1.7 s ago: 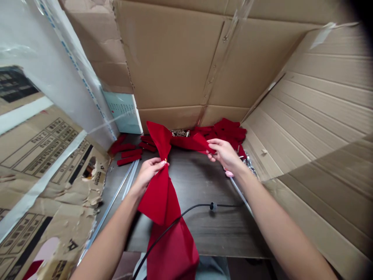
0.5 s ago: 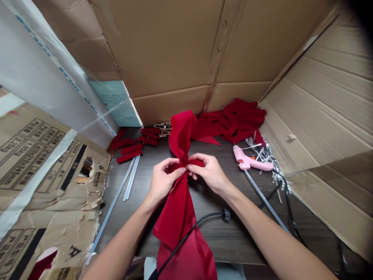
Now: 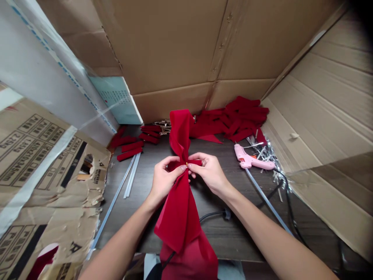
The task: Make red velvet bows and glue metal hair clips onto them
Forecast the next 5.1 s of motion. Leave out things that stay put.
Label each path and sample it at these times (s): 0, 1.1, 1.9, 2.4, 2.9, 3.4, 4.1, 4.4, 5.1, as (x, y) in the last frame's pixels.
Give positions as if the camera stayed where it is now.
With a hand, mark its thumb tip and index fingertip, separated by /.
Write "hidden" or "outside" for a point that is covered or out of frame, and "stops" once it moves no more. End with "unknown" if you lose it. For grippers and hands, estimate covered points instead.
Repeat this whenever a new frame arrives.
large red velvet bow: (184, 170) (182, 173) (188, 167) (188, 166) (189, 170) (192, 168) (185, 168) (188, 169) (190, 171)
small red velvet strip: (188, 164) (182, 167) (180, 166) (181, 166) (185, 171) (191, 169) (187, 167) (190, 167) (194, 170)
left hand: (188, 166)/(183, 162) (192, 173)/(188, 159) (192, 173)/(185, 153) (194, 175)/(185, 171) (189, 172)/(186, 171) (190, 168)/(189, 162) (186, 168)/(184, 171) (188, 171)/(189, 170) (192, 169)/(195, 166)
right hand: (186, 165)/(188, 161) (191, 162)/(190, 164) (188, 168)/(190, 164) (186, 168)/(189, 170) (191, 167)/(190, 165) (193, 172)/(193, 158) (188, 164)/(196, 166) (188, 168)/(194, 170) (192, 164)/(201, 170)

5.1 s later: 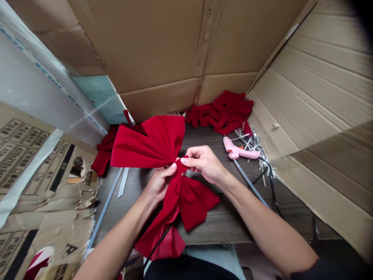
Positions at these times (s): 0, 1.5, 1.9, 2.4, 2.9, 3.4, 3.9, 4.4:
large red velvet bow: (179, 166) (176, 161) (176, 161) (176, 164) (175, 162) (184, 151) (180, 154) (188, 157)
small red velvet strip: (182, 165) (178, 160) (178, 160) (177, 163) (176, 161) (188, 150) (181, 154) (188, 155)
left hand: (180, 164)/(184, 161) (177, 165)/(172, 166) (178, 163)/(177, 165) (178, 166)/(176, 161) (176, 163)/(173, 160) (186, 148)/(180, 148) (183, 147)/(178, 148) (192, 158)/(190, 155)
right hand: (179, 159)/(189, 164) (179, 158)/(184, 161) (179, 157)/(183, 163) (177, 159)/(185, 163) (177, 159)/(182, 164) (183, 157)/(192, 154) (178, 165)/(178, 165) (185, 148)/(190, 156)

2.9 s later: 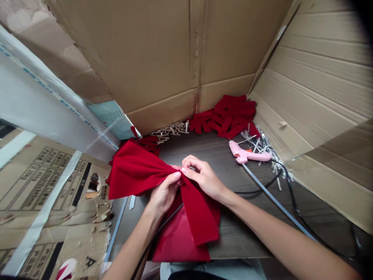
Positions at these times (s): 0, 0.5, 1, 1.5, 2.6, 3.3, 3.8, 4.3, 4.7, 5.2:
large red velvet bow: (180, 173) (187, 161) (184, 165) (192, 166) (191, 166) (183, 172) (187, 175) (191, 176) stops
small red velvet strip: (181, 172) (190, 161) (185, 164) (192, 165) (191, 166) (183, 170) (187, 173) (191, 175) stops
pink hot glue gun: (244, 154) (244, 154) (244, 154) (244, 154) (244, 154) (247, 146) (236, 177) (231, 183) (235, 185) (236, 191)
left hand: (181, 173)/(178, 171) (189, 159)/(183, 159) (186, 157)/(182, 158) (196, 167)/(195, 164) (193, 168)/(193, 167) (179, 170)/(186, 167) (181, 172)/(193, 173) (186, 175)/(195, 179) (188, 175)/(196, 177) (189, 175)/(196, 174)
right hand: (182, 170)/(187, 174) (186, 168)/(195, 164) (183, 176)/(183, 175) (189, 158)/(195, 165) (190, 157)/(191, 162) (252, 151)/(252, 149) (231, 187)/(238, 205) (226, 192)/(242, 216) (232, 194)/(250, 220) (234, 201)/(239, 219)

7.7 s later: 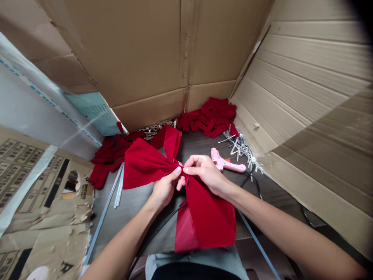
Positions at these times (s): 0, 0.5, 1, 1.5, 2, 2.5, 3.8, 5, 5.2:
large red velvet bow: (181, 170) (181, 170) (182, 171) (180, 169) (175, 177) (177, 183) (179, 188) stops
left hand: (182, 165)/(185, 170) (182, 168)/(181, 168) (181, 170)/(178, 166) (179, 167)/(182, 168) (154, 145)/(161, 138) (151, 147)/(148, 145) (175, 189)/(180, 184) (171, 198)/(180, 190) (171, 197)/(178, 193)
right hand: (181, 169)/(188, 170) (197, 161)/(192, 162) unknown

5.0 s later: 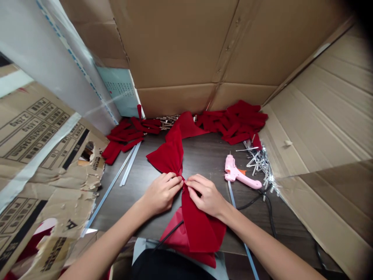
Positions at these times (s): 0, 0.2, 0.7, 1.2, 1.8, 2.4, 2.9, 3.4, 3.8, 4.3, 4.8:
large red velvet bow: (184, 182) (184, 181) (182, 182) (178, 179) (186, 190) stops
pink hot glue gun: (237, 173) (237, 173) (237, 173) (237, 173) (237, 173) (254, 162) (238, 182) (235, 183) (234, 184) (234, 191) (234, 195)
metal hair clip: hidden hidden hidden (203, 115) (204, 179) (200, 172) (199, 172) (199, 174) (198, 172) stops
left hand: (176, 190)/(185, 185) (174, 189)/(183, 187) (175, 189)/(179, 192) (174, 176)/(180, 172) (211, 193)/(208, 164) (208, 186)/(202, 162) (207, 186)/(201, 162) (208, 187)/(202, 163) (207, 188)/(201, 163) (205, 186)/(200, 162) (204, 186)/(198, 161)
right hand: (191, 187)/(182, 187) (190, 189)/(184, 193) (192, 116)/(192, 115) (203, 118)/(203, 115) (213, 185)/(207, 184) (247, 171)/(243, 168) (234, 192)/(227, 197) (231, 193)/(229, 202) (232, 197)/(228, 203) (232, 202)/(232, 212) (232, 208)/(235, 222)

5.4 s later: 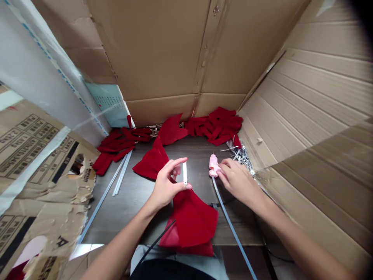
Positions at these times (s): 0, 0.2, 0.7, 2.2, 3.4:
metal hair clip: (185, 173) (190, 181) (186, 186) (179, 186) (183, 191)
left hand: (193, 187)/(186, 159) (198, 198)/(191, 165) (189, 202)/(180, 168) (177, 193)/(171, 186) (179, 193)/(178, 187)
right hand: (216, 171)/(214, 170) (194, 182)/(190, 183) (186, 191)/(186, 193) (181, 195)/(184, 197) (186, 211)/(174, 179)

